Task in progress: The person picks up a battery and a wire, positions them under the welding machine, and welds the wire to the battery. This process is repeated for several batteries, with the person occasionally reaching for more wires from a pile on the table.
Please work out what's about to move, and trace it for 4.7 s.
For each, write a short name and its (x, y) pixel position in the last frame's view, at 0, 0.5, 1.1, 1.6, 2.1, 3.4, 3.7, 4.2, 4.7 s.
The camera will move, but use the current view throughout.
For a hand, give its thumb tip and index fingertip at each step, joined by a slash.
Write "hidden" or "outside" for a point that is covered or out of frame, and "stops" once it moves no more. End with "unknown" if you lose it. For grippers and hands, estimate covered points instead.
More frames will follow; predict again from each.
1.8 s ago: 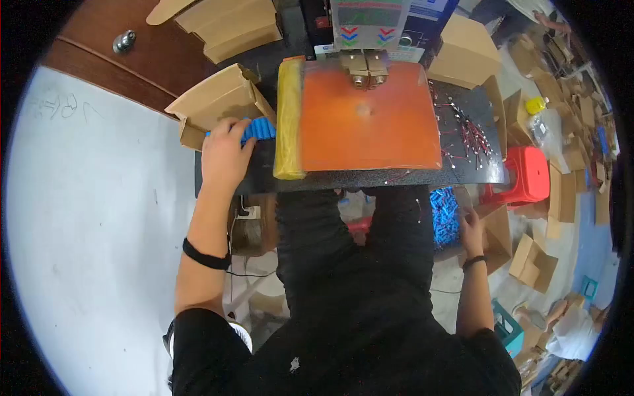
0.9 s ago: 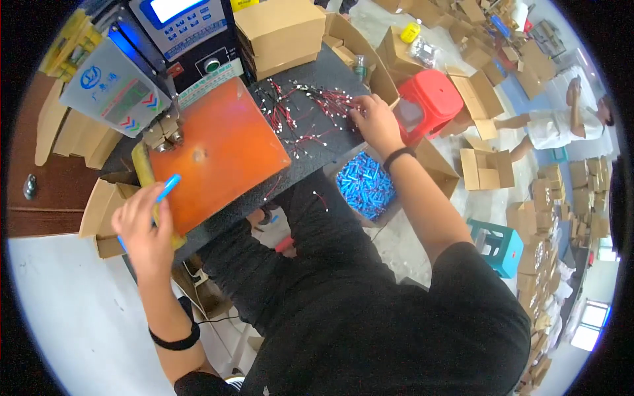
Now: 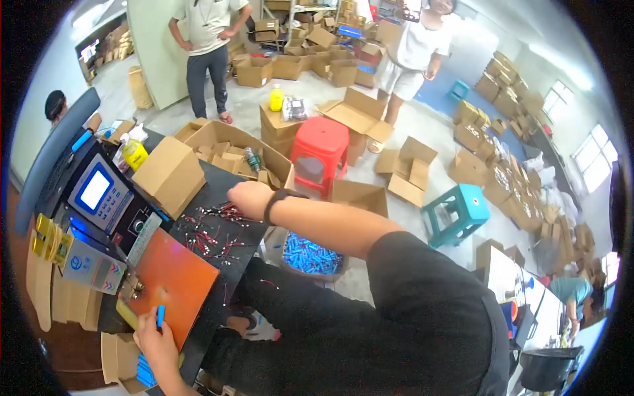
blue cylindrical battery: (160, 317) (160, 316) (164, 291) (161, 295) (157, 290) (158, 287) (157, 288) (193, 268) hidden
red and black wire with connector: hidden hidden (187, 236) (179, 279) (180, 273) (163, 278) (160, 280) hidden hidden
left hand: (161, 326)/(153, 311) (162, 321)/(155, 309) (170, 297)/(160, 291) (166, 300)/(159, 296) (163, 295)/(154, 292) (166, 295)/(160, 291) (163, 294)/(157, 292) (161, 336)/(151, 331) (154, 358)/(150, 351)
right hand: (239, 205)/(241, 204) (218, 140)/(224, 138) (202, 228)/(201, 225) (195, 272)/(191, 268) (196, 271)/(193, 266) (163, 271)/(164, 270) (160, 274)/(162, 273) (199, 250)/(197, 251) (294, 226)/(293, 221)

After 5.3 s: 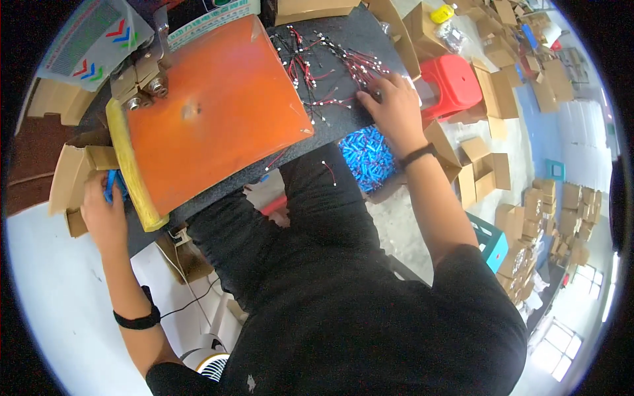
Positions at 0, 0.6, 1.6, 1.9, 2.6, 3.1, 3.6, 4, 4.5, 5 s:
blue cylindrical battery: (111, 185) (102, 180) (183, 100) (185, 97) (190, 104) (184, 100) (185, 95) (180, 97) (381, 142) hidden
red and black wire with connector: hidden hidden (248, 83) (251, 82) (230, 78) (209, 90) (202, 90) (201, 89) hidden hidden
left hand: (111, 186)/(103, 173) (103, 187)/(90, 175) (189, 113)/(179, 99) (187, 114)/(177, 98) (190, 121)/(182, 109) (188, 113)/(183, 101) (190, 110)/(183, 97) (186, 111)/(177, 102) (121, 185)/(111, 175) (123, 177)/(117, 166)
right hand: (367, 92)/(374, 87) (417, 51)/(422, 49) (290, 94)/(288, 101) (290, 84)/(289, 96) (272, 87)/(274, 96) (224, 85)/(227, 90) (218, 85)/(222, 93) (221, 87)/(223, 93) (411, 116)/(412, 126) (415, 139)/(417, 133)

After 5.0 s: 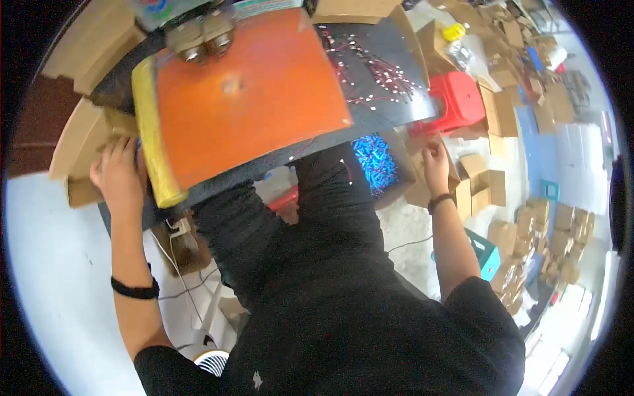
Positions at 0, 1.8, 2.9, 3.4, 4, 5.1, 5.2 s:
blue cylindrical battery: hidden (226, 75) (227, 69) (229, 89) (228, 70) (232, 65) (234, 64)
red and black wire with connector: hidden (289, 79) (288, 86) (267, 67) (250, 60) stops
left hand: (135, 151)/(129, 139) (230, 89)/(220, 73) (232, 85)/(220, 71) (237, 109)/(226, 85) (233, 83)/(225, 76) (239, 78)/(226, 70) (239, 78)/(226, 70)
right hand: (424, 148)/(427, 142) (333, 100)/(331, 95) (331, 106)/(337, 100) (315, 91)/(316, 89) (278, 75)/(280, 73) stops

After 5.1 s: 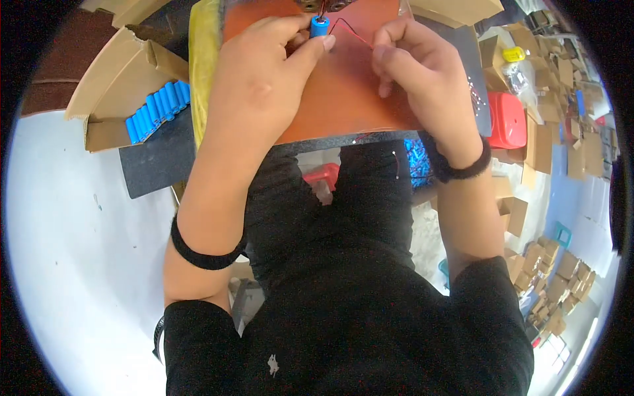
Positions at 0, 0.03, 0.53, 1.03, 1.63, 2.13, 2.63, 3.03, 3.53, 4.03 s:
blue cylindrical battery: (319, 27) (321, 25) (315, 31) (310, 31) (311, 39) hidden hidden hidden hidden hidden
blue cylindrical battery: hidden hidden hidden hidden hidden hidden hidden (242, 90) (292, 56) (315, 50)
left hand: (326, 43)/(308, 30) (325, 43)/(308, 30) (324, 45)/(304, 38) (323, 46)/(300, 40) (321, 54)/(304, 33) (171, 116)/(163, 97) (134, 110)/(135, 93) (221, 96)/(236, 66) (279, 70)/(287, 41) (301, 64)/(313, 37)
right hand: (376, 52)/(373, 54) (376, 53)/(374, 56) (373, 57)/(374, 61) (374, 55)/(372, 54) (376, 60)/(376, 60) (499, 184)/(496, 183) (458, 117)/(462, 106) (433, 71)/(436, 69) (499, 74)/(500, 72) (498, 44)/(501, 44)

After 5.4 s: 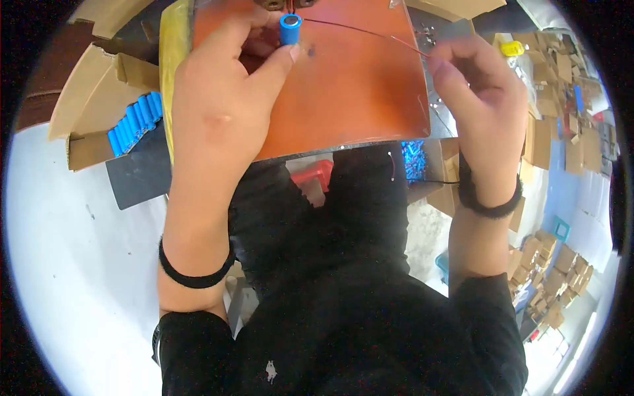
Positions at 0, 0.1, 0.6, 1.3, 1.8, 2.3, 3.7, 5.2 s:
blue cylindrical battery: (289, 30) (288, 29) (283, 28) (288, 28) (296, 25) (316, 58) hidden hidden
red and black wire with connector: (388, 38) (389, 37) (392, 24) (339, 32) (342, 34) hidden hidden hidden
blue cylindrical battery: hidden hidden hidden hidden hidden hidden (229, 77) (241, 65)
left hand: (296, 50)/(276, 24) (292, 49)/(268, 23) (293, 51)/(279, 30) (285, 49)/(274, 28) (290, 47)/(278, 30) (300, 82)/(291, 47) (221, 94)/(225, 63) (235, 87)/(236, 55)
right hand: (439, 65)/(438, 57) (438, 64)/(435, 53) (435, 53)/(432, 41) (372, 27)/(382, 27) (364, 26)/(375, 29) (404, 45)/(398, 41) (456, 78)/(460, 74) (492, 54)/(492, 45)

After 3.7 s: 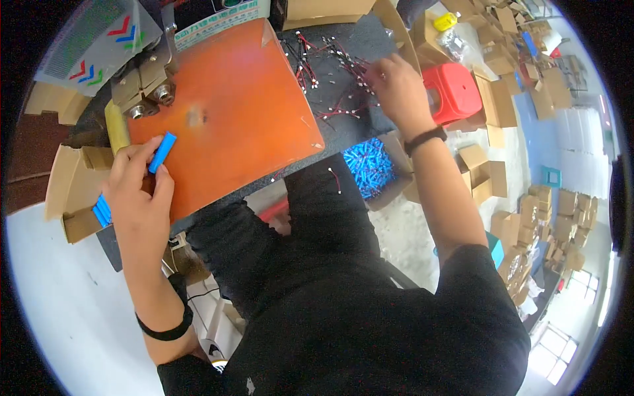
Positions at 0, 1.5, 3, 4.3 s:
blue cylindrical battery: (162, 152) (166, 142) (194, 105) (195, 108)
red and black wire with connector: hidden hidden (258, 81) (212, 85)
left hand: (160, 167)/(157, 142) (167, 160)/(161, 135) (195, 122)/(180, 108) (200, 122)/(188, 104)
right hand: (372, 76)/(377, 71) (388, 39)/(388, 30) (305, 64)/(306, 52) (243, 62)/(238, 52)

